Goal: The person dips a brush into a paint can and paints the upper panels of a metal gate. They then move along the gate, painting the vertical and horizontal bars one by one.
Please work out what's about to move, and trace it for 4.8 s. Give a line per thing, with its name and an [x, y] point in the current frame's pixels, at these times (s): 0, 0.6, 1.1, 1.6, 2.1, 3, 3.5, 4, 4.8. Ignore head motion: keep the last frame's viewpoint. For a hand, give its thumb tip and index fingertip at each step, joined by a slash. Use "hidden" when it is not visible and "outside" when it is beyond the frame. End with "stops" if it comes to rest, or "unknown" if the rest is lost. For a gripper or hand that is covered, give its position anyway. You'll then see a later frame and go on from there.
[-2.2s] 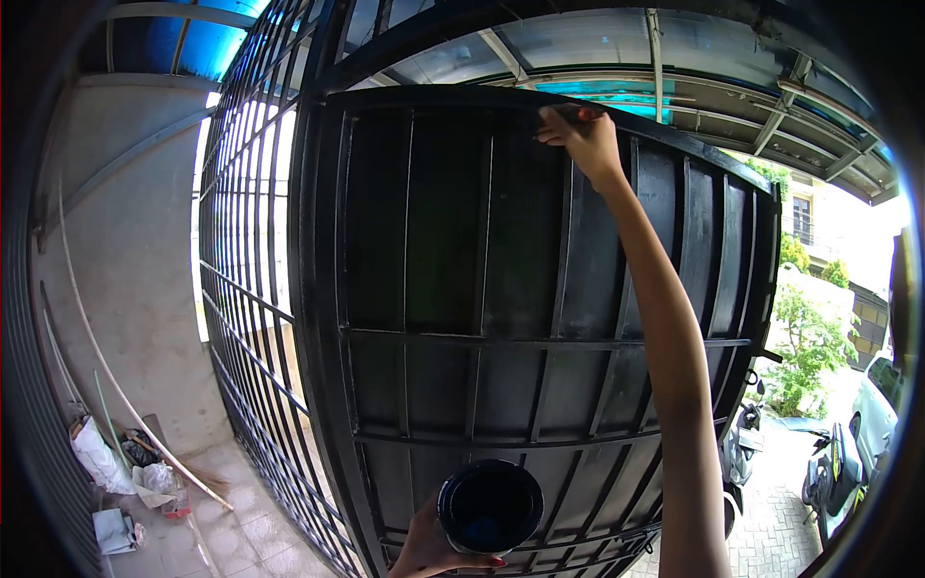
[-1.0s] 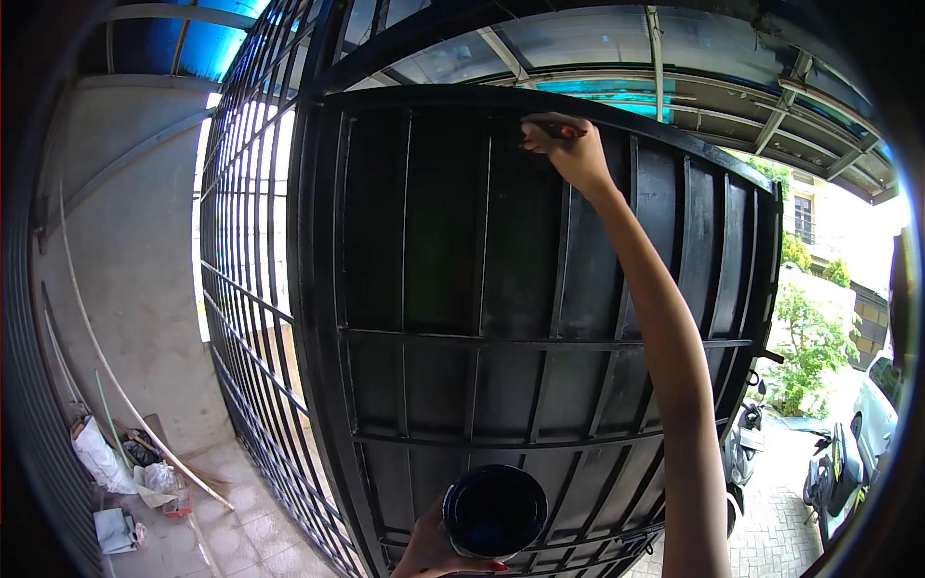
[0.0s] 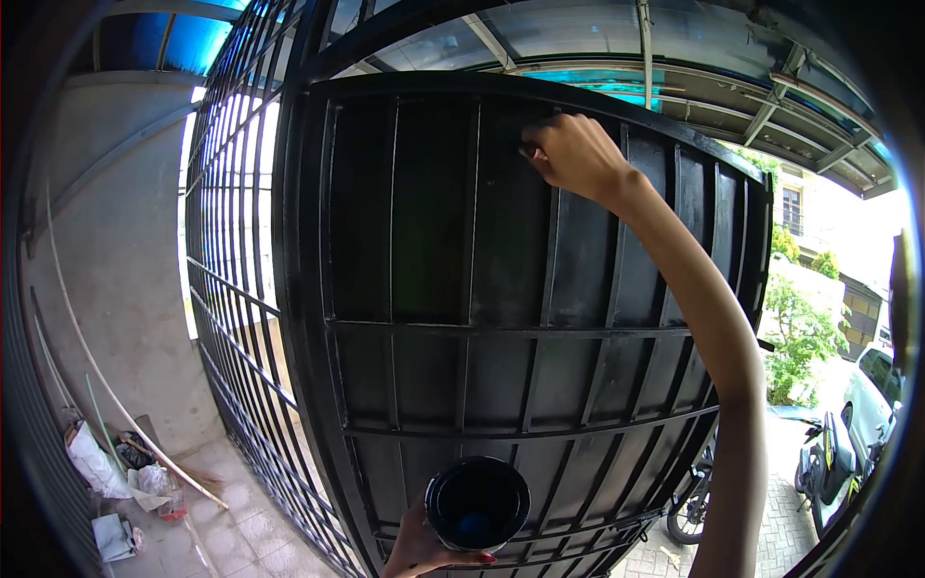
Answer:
open paint can with colorful label: [477, 506] [482, 501] [488, 503] [482, 504] [483, 504] [475, 501] [473, 502] [451, 497] [464, 497]
paintbrush with black and orange handle: [530, 146] [567, 116] [553, 257] [529, 301] [532, 267] [531, 282] [519, 282] [521, 260] [548, 282]
left hand: [496, 560]/[462, 489] [500, 558]/[466, 484] [503, 558]/[471, 486] [496, 556]/[468, 488] [501, 557]/[472, 486] [496, 554]/[461, 483] [492, 558]/[455, 482] [475, 548]/[439, 484] [484, 555]/[447, 477]
right hand: [530, 164]/[539, 160] [555, 126]/[552, 117] [555, 264]/[551, 263] [529, 304]/[531, 292] [535, 274]/[531, 266] [516, 295]/[515, 293] [518, 300]/[526, 300] [519, 275]/[534, 266] [542, 289]/[540, 281]

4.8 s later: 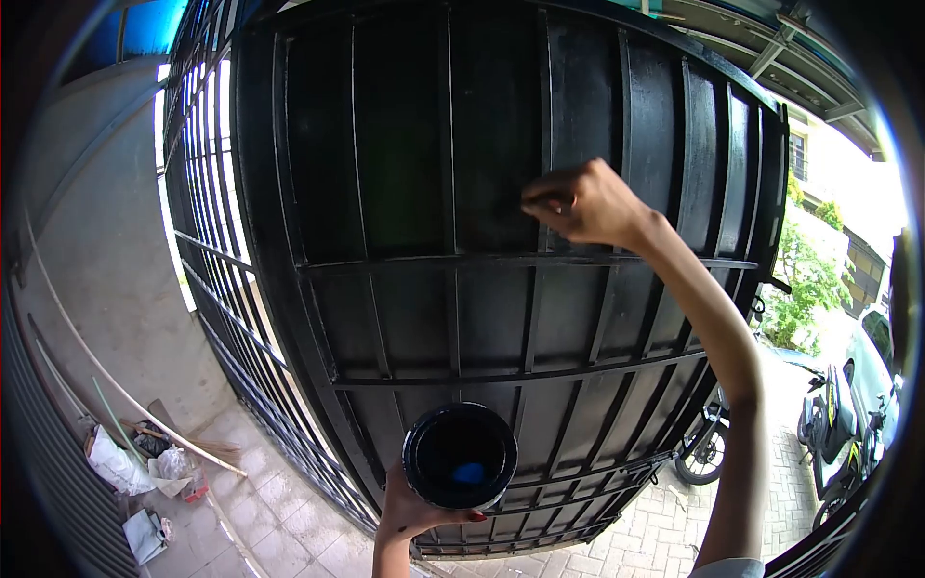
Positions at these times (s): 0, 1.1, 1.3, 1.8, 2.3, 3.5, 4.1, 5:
open paint can with colorful label: [460, 458] [457, 465] [452, 467] [452, 464] [453, 465] [448, 488] [424, 525] [299, 551]
paintbrush with black and orange handle: [543, 201] [514, 209] [509, 180] [517, 179] [538, 178] [598, 175] [607, 428] [565, 471]
left hand: [484, 525]/[441, 434] [489, 527]/[443, 442] [482, 527]/[437, 445] [484, 527]/[437, 444] [482, 526]/[440, 446] [478, 547]/[429, 464] [460, 565]/[392, 507] outside/[285, 542]
right hand: [536, 209]/[533, 200] [496, 224]/[495, 213] [496, 193]/[497, 185] [496, 195]/[497, 183] [520, 196]/[517, 185] [592, 176]/[589, 165] [618, 452]/[624, 423] [591, 486]/[582, 476]

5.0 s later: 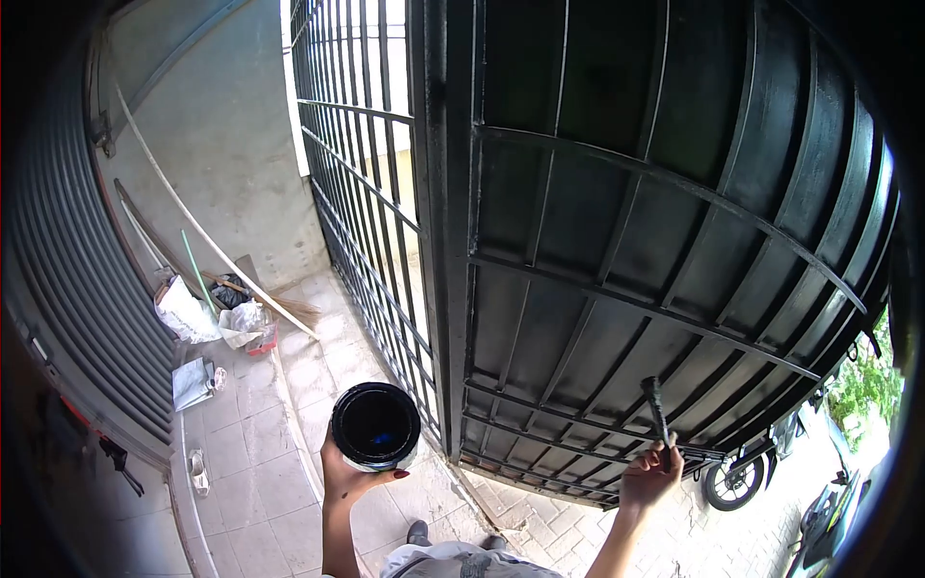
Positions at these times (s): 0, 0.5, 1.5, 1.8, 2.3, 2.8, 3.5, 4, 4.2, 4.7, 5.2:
open paint can with colorful label: [376, 426] [301, 408] [352, 388] [331, 390] [313, 382] [288, 370] [365, 437] [344, 448] [342, 447] [350, 446] [424, 497]
paintbrush with black and orange handle: [661, 422] [589, 471] [618, 542] [591, 528] [576, 499] [524, 559] [432, 515] [346, 505] [344, 490] [352, 495] [464, 572]
left hand: [408, 474]/[363, 413] [322, 452]/[297, 399] [351, 417]/[335, 352] [333, 401]/[309, 343] [319, 398]/[283, 349] [288, 384]/[259, 370] [358, 464]/[352, 391] [344, 464]/[324, 407] [344, 463]/[320, 412] [347, 456]/[324, 409] [421, 525]/[427, 458]
right hand: [676, 447]/[673, 433] [603, 494]/[602, 484] [622, 570]/[634, 554] [584, 556]/[609, 540] [604, 566]/[577, 555] outside [446, 555]/[461, 544] [327, 484]/[335, 490] [324, 469]/[333, 476] [329, 473]/[336, 476] [446, 555]/[445, 549]

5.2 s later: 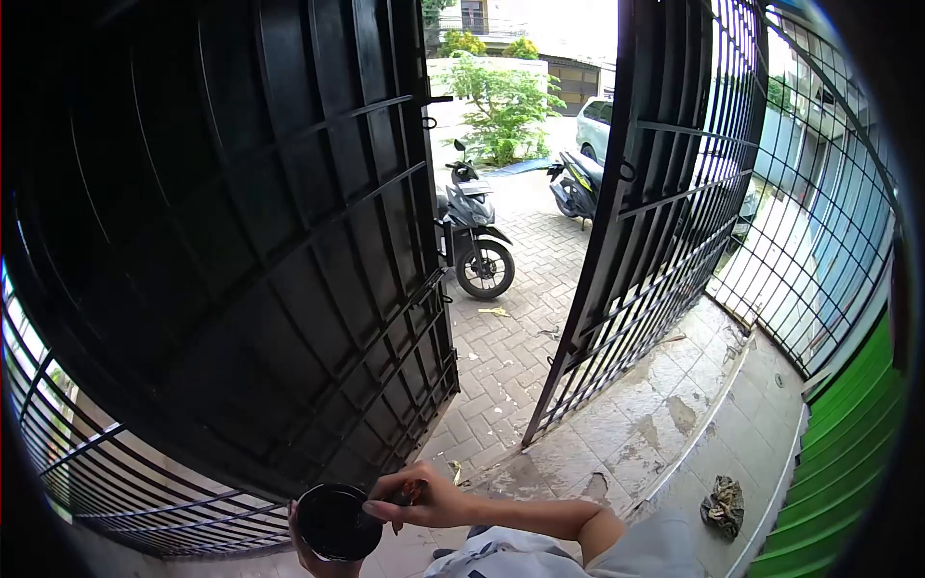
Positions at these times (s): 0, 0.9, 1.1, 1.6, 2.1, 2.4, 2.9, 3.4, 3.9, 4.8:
open paint can with colorful label: [337, 523] [674, 383] [708, 374] [739, 312] [749, 286] [757, 269] [754, 251] [744, 246] [741, 262] [698, 285]
paintbrush with black and orange handle: [397, 499] [736, 391] [751, 388] [765, 320] [771, 290] [777, 266] [770, 251] [758, 245] [758, 257] [720, 279]
left hand: [371, 535]/[294, 507] [677, 411]/[665, 353] [703, 395]/[703, 344] [732, 323]/[736, 290] [747, 295]/[745, 271] [757, 278]/[750, 255] [754, 259]/[747, 241] [746, 254]/[736, 236] [745, 271]/[732, 251] [703, 295]/[691, 276]
right hand: [370, 508]/[372, 511] [729, 383]/[725, 384] [750, 381]/[746, 384] [765, 317]/[762, 319] [774, 290]/[771, 292] [779, 265]/[777, 268] [772, 250]/[771, 252] [760, 245]/[758, 246] [758, 257]/[755, 257] [723, 281]/[721, 279]

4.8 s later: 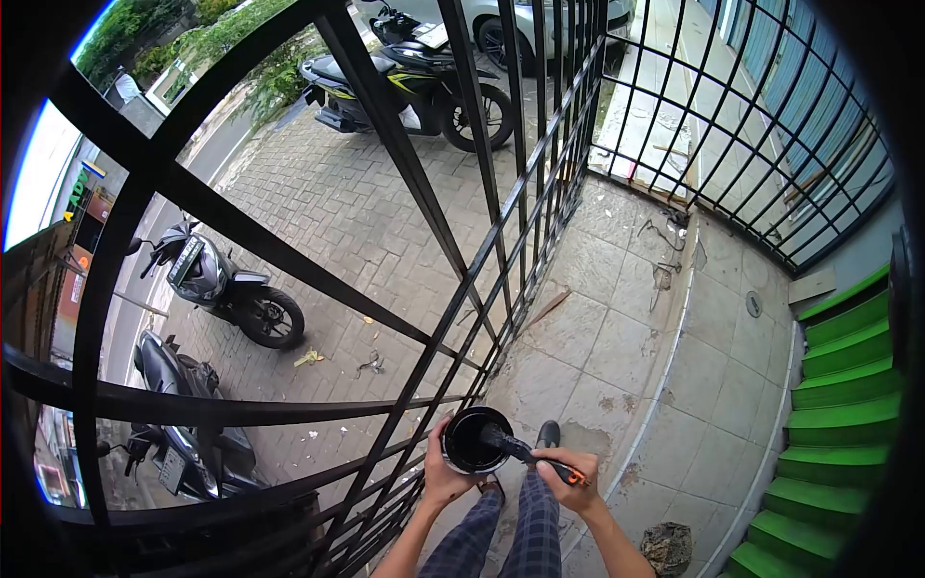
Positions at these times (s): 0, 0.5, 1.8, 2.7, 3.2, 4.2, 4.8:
open paint can with colorful label: [476, 441] [448, 425] [447, 499] [435, 499] [436, 500] [431, 527] [447, 559]
paintbrush with black and orange handle: [530, 455] [504, 411] [489, 350] [449, 413] [462, 402] [432, 462] [432, 469]
left hand: [491, 468]/[448, 419] [474, 453]/[431, 411] [459, 526]/[425, 477] [448, 525]/[414, 476] [451, 528]/[417, 475] [442, 553]/[412, 504] outside/[425, 541]
right hand: [540, 465]/[535, 453] [511, 405]/[503, 406] [490, 357]/[489, 350] [457, 420]/[452, 415] [458, 411]/[456, 403] [440, 467]/[434, 459] [434, 476]/[430, 470]

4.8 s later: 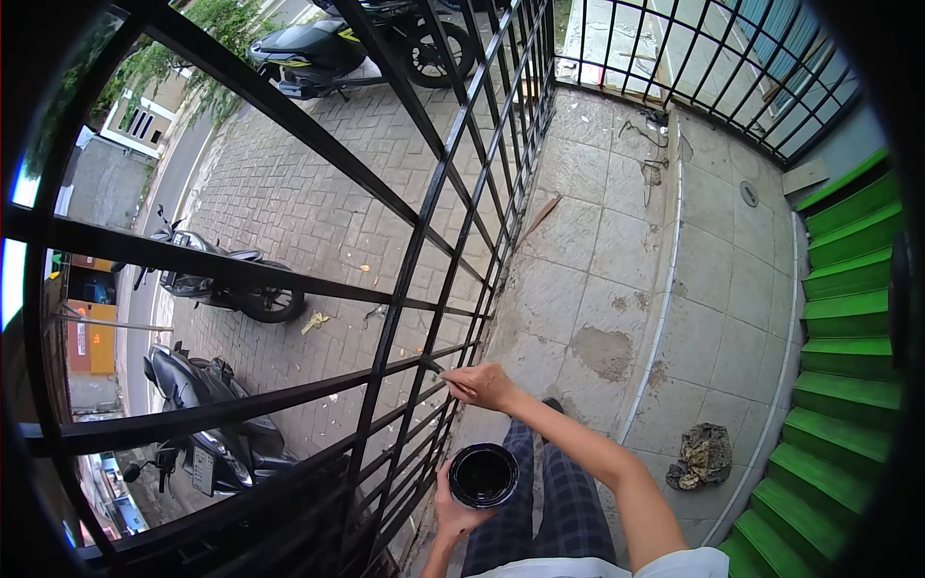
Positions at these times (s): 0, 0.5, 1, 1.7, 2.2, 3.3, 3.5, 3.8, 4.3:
open paint can with colorful label: [483, 477] [457, 526] [418, 558] [415, 569] [412, 572] [404, 568] [405, 569] [406, 570] [401, 577]
paintbrush with black and orange handle: [448, 376] [427, 418] [428, 438] [404, 502] [398, 506] [399, 469] [406, 458] [402, 468] [397, 503]
left hand: [505, 504]/[455, 460] [485, 546]/[431, 514] [436, 576]/[394, 540] outside/[393, 552] outside/[390, 554] outside/[385, 551] outside/[383, 551] outside/[384, 552] outside/[380, 560]
right hand: [451, 384]/[446, 377] [433, 424]/[428, 418] [427, 450]/[424, 440] [408, 508]/[402, 501] [399, 511]/[396, 505] [414, 480]/[415, 481] [417, 474]/[415, 473] [417, 478]/[406, 474] [405, 516]/[396, 510]

